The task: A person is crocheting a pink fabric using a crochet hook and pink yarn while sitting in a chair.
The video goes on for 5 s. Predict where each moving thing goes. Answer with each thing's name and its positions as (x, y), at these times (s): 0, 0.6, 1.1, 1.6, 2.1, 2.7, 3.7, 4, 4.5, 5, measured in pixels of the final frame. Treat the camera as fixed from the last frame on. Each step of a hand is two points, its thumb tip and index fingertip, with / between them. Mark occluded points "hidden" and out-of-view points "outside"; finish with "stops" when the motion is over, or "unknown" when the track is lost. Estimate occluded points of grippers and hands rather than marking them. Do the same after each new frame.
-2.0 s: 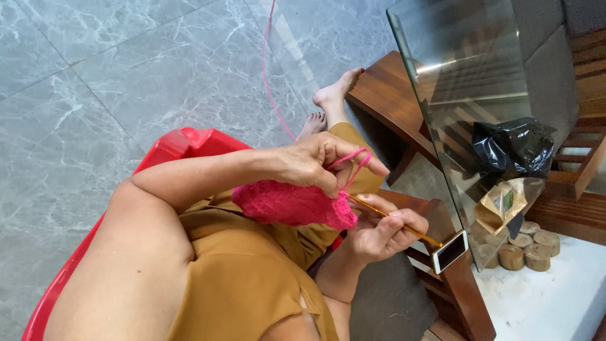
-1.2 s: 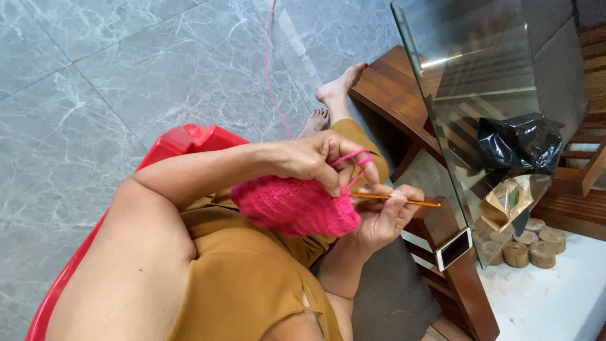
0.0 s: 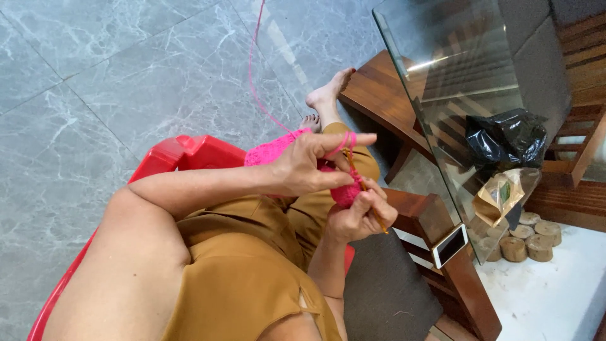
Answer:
pink crocheted fabric: (284, 152) (299, 197) (301, 196) (314, 205) (312, 204) (309, 206) (298, 200) (290, 203) (283, 149) (317, 198)
orange crochet hook: (365, 192) (368, 203) (383, 225) (372, 231) (367, 231) (364, 234) (398, 235) (397, 218) (364, 184) (376, 176)
left hand: (352, 179)/(373, 133) (353, 191)/(380, 132) (347, 179)/(377, 140) (356, 186)/(378, 147) (352, 186)/(366, 155) (350, 177)/(359, 153) (341, 211)/(365, 180) (333, 210)/(357, 191) (364, 187)/(371, 165) (333, 131)/(318, 123)
right hand: (367, 193)/(368, 196) (372, 213)/(374, 208) (388, 236)/(387, 228) (375, 244)/(382, 238) (366, 247)/(377, 238) (350, 229)/(369, 229) (400, 245)/(406, 236) (411, 226)/(411, 217) (378, 182)/(372, 186) (384, 169)/(381, 171)

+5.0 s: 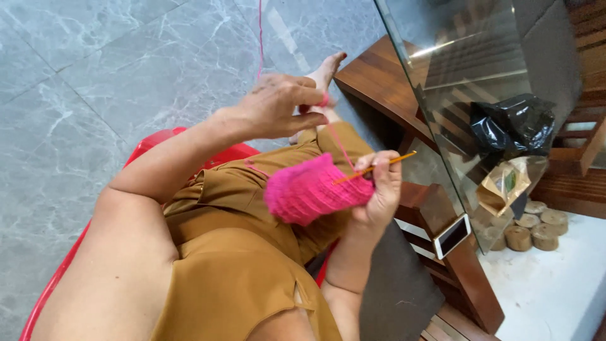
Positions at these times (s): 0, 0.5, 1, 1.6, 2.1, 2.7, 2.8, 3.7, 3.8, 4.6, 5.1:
pink crocheted fabric: (314, 190) (327, 184) (303, 141) (294, 148) (359, 197) (347, 208) (350, 211) (367, 226) (373, 219) (378, 223) (359, 225)
orange crochet hook: (375, 168) (399, 144) (339, 98) (333, 106) (411, 179) (418, 196) (421, 200) (432, 216) (434, 207) (442, 205) (432, 193)
left hand: (328, 121)/(313, 113) (297, 54)/(284, 55) (329, 76)/(322, 51) (354, 132)/(361, 86) (390, 201)/(414, 170) (414, 200)/(416, 190) (405, 197)/(406, 192) (393, 191)/(436, 163) (401, 193)/(377, 180) (394, 157)/(366, 178) (384, 221)/(416, 124)
right hand: (383, 161)/(381, 163) (394, 140)/(402, 138) (342, 86)/(342, 90) (337, 96)/(336, 100) (425, 171)/(418, 174) (425, 199)/(418, 200) (427, 200)/(422, 202) (452, 211)/(436, 210) (454, 203)/(438, 203) (461, 200)/(449, 200) (456, 193)/(443, 191)

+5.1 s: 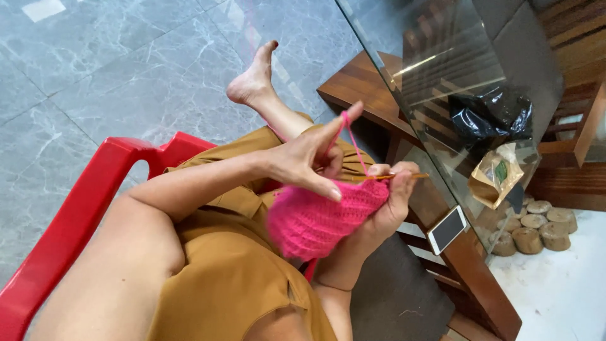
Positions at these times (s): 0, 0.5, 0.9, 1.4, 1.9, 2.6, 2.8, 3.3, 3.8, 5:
pink crocheted fabric: (322, 216) (314, 199) (311, 211) (307, 194) (295, 194) (281, 191) (296, 188) (283, 183) (290, 187) (299, 188)
orange crochet hook: (390, 176) (390, 206) (396, 179) (397, 181) (397, 187) (363, 210) (357, 196) (370, 221) (391, 190) (387, 209)
left hand: (337, 202)/(358, 104) (359, 186)/(367, 110) (360, 190)/(378, 121) (350, 180)/(375, 144) (336, 179)/(365, 156) (351, 165)/(368, 123) (361, 164)/(378, 111) (336, 179)/(376, 132) (336, 172)/(345, 176) (348, 177)/(379, 125)
right hand: (412, 174)/(400, 173) (389, 190)/(405, 208) (417, 181)/(406, 176) (416, 181)/(407, 177) (409, 189)/(402, 186) (361, 199)/(369, 193) (350, 197)/(364, 192) (362, 227)/(377, 216) (407, 196)/(401, 193) (392, 213)/(386, 192)

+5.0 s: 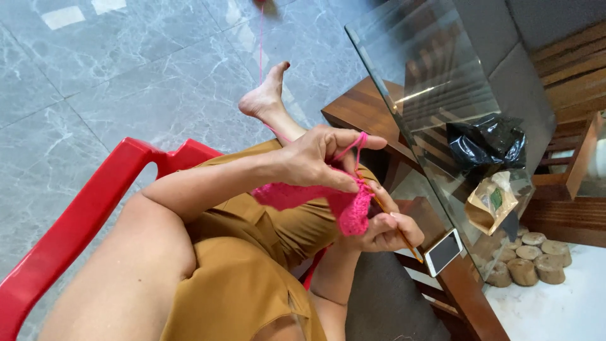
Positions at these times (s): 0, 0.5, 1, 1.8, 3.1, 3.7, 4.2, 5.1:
pink crocheted fabric: (308, 194) (306, 199) (314, 213) (322, 204) (313, 206) (307, 207) (318, 213) (334, 201)
orange crochet hook: (391, 219) (393, 225) (393, 204) (394, 202) (399, 227) (389, 231) (393, 205) (374, 191)
left hand: (355, 187)/(385, 139) (343, 184)/(383, 161) (352, 197)/(374, 186) (366, 190)/(381, 109) (353, 200)/(388, 120) (334, 195)/(396, 165) (356, 195)/(398, 155) (365, 190)/(384, 125)
right hand: (396, 222)/(390, 202) (400, 232)/(403, 227) (404, 209)/(400, 200) (405, 211)/(387, 191) (401, 233)/(404, 223) (401, 245)/(408, 237) (400, 210)/(399, 199) (353, 201)/(367, 197)

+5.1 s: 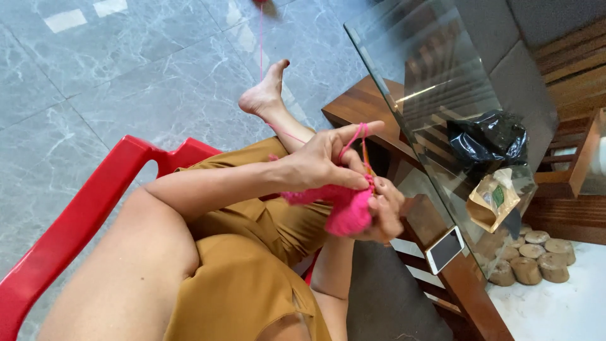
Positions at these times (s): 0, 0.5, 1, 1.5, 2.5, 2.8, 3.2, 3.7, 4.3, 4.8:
pink crocheted fabric: (333, 199) (326, 206) (324, 199) (315, 207) (291, 136) (291, 157) (310, 197) (322, 196) (319, 203) (301, 199)
orange crochet hook: (373, 189) (386, 210) (388, 225) (382, 226) (388, 185) (382, 180) (378, 182) (393, 184) (407, 200) (401, 196)
left hand: (364, 188)/(382, 123) (356, 189)/(386, 126) (352, 176)/(392, 131) (342, 182)/(377, 161) (362, 176)/(364, 166) (368, 186)/(381, 149) (342, 151)/(344, 135) (352, 182)/(375, 129) (366, 191)/(391, 134) (352, 187)/(387, 147)
right hand: (352, 199)/(366, 195) (385, 215)/(397, 206) (393, 239)/(394, 224) (385, 244)/(388, 235) (400, 187)/(400, 184) (396, 178)/(391, 181) (389, 175)/(389, 176) (412, 185)/(410, 183) (420, 214)/(418, 207) (417, 197)/(409, 192)

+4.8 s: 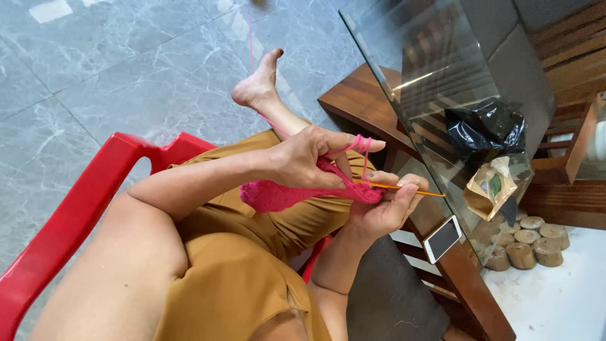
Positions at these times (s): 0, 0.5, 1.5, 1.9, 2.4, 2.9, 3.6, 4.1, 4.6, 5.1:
pink crocheted fabric: (298, 194) (294, 196) (309, 204) (300, 197) (302, 190) (312, 183) (306, 189) (305, 198) (297, 189) (299, 195)
orange crochet hook: (401, 189) (400, 195) (381, 226) (363, 192) (401, 215) (398, 191) (382, 185) (377, 193) (395, 215) (402, 216)
left hand: (351, 180)/(386, 139) (340, 170)/(375, 140) (350, 173)/(373, 135) (362, 181)/(380, 127) (343, 168)/(369, 164) (355, 175)/(381, 134) (358, 174)/(378, 135) (363, 178)/(380, 130) (353, 180)/(376, 154) (352, 185)/(372, 175)
right hand: (416, 189)/(408, 184) (408, 191)/(404, 193) (391, 216)/(387, 214) (354, 184)/(366, 185) (410, 218)/(400, 212) (411, 200)/(406, 193) (389, 191)/(385, 186) (374, 199)/(380, 195) (409, 231)/(405, 217) (415, 224)/(411, 214)

